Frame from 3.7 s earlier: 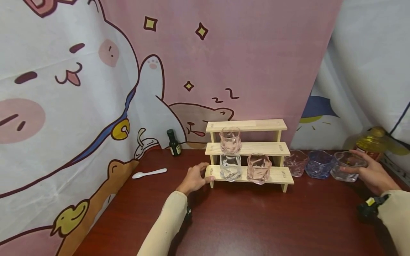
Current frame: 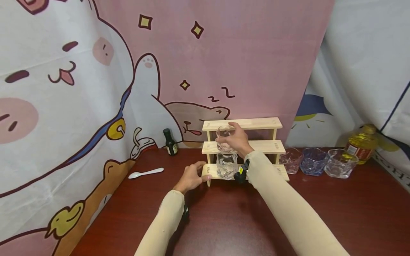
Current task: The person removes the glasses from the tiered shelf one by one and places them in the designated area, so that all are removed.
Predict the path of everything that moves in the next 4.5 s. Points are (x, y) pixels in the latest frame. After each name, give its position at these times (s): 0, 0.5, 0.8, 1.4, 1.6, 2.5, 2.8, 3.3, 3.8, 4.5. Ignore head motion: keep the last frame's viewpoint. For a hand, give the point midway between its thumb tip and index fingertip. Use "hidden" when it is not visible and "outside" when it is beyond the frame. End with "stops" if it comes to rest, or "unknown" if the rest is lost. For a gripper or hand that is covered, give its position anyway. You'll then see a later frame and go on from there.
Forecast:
pink faceted glass: (226, 139) (226, 139) (227, 139) (233, 137) (237, 137) (267, 135) (278, 141) (298, 154) (306, 165) (306, 179)
right hand: (227, 131) (228, 131) (229, 131) (236, 129) (239, 129) (268, 125) (278, 131) (299, 145) (307, 156) (306, 172)

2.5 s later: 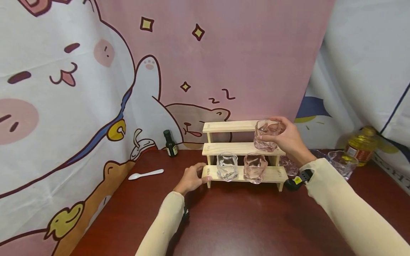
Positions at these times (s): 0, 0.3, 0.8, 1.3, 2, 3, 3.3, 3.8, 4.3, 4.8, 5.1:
pink faceted glass: (267, 136) (278, 142) (298, 155) (306, 167) (306, 180) (302, 180) stops
right hand: (269, 127) (279, 132) (299, 146) (307, 158) (307, 173) (301, 175) (301, 174) (303, 174) (304, 173) (297, 172) (285, 170)

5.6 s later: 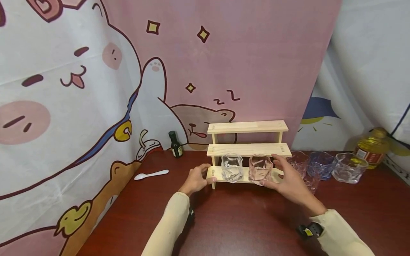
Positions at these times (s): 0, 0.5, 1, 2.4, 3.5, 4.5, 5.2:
pink faceted glass: (260, 169) (260, 169) (260, 170) (270, 176) (309, 195) (340, 200) (343, 194)
right hand: (271, 168) (264, 164) (263, 162) (272, 168) (311, 188) (340, 191) (344, 185)

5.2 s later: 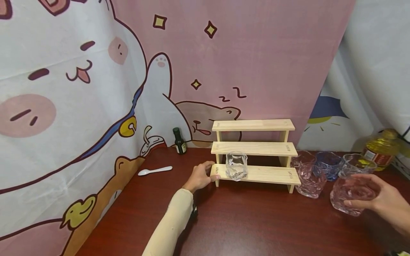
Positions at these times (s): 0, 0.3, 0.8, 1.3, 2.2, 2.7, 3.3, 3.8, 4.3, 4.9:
pink faceted glass: (352, 196) (348, 191) (344, 189) (340, 187) stops
right hand: (352, 187) (351, 182) (345, 180) (343, 179) (346, 177) (350, 172) (324, 167) (304, 167) (287, 168) (275, 169)

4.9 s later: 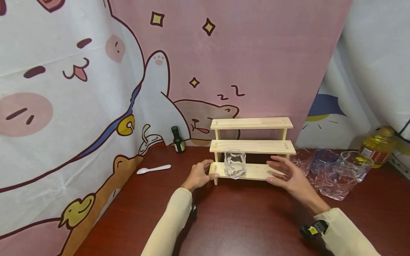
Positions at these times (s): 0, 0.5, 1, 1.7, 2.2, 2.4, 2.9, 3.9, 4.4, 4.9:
clear faceted glass: (235, 164) (235, 164) (235, 164) (235, 164) (235, 164) (235, 164) (235, 164) (250, 170) (270, 176) (292, 187)
right hand: (273, 167) (267, 164) (260, 163) (247, 161) (241, 160) (238, 159) (237, 158) (252, 164) (271, 169) (294, 180)

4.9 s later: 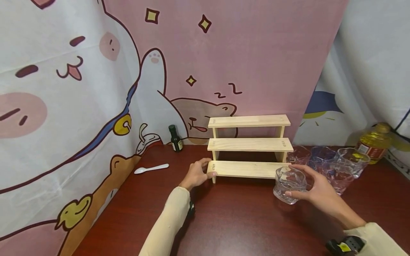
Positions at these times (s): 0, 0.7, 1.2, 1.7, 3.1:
clear faceted glass: (290, 185) (326, 198) (362, 204) (377, 195) hidden
right hand: (292, 178) (329, 188) (367, 191) (382, 178) unknown

